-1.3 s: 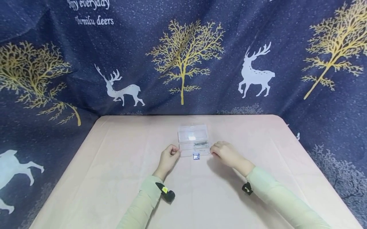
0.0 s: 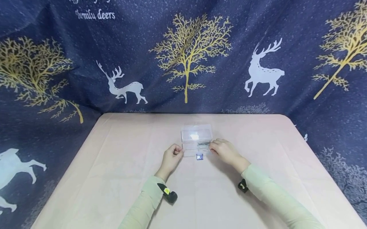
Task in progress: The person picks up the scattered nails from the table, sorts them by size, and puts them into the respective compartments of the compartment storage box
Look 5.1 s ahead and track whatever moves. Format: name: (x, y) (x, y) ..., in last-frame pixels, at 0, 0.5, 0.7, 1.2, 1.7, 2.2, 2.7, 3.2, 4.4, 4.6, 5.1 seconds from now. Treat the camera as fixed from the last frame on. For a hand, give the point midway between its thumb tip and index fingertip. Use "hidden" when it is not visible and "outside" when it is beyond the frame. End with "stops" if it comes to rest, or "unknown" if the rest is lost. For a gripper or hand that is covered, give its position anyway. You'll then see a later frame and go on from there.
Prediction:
right hand: (210, 150) (210, 149) (212, 149) (220, 157) (221, 160) (220, 156) stops

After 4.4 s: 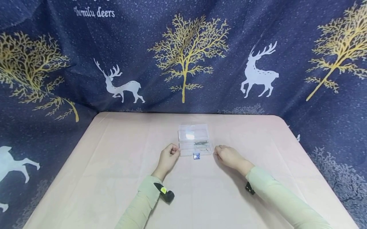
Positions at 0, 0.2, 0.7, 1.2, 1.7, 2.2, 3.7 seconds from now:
small silver nail: (217, 155) (217, 154) (217, 155) (216, 155) (208, 152) (205, 153) (206, 150)
right hand: (217, 155) (217, 154) (218, 156) (218, 157) (211, 158) (207, 153) (208, 149)

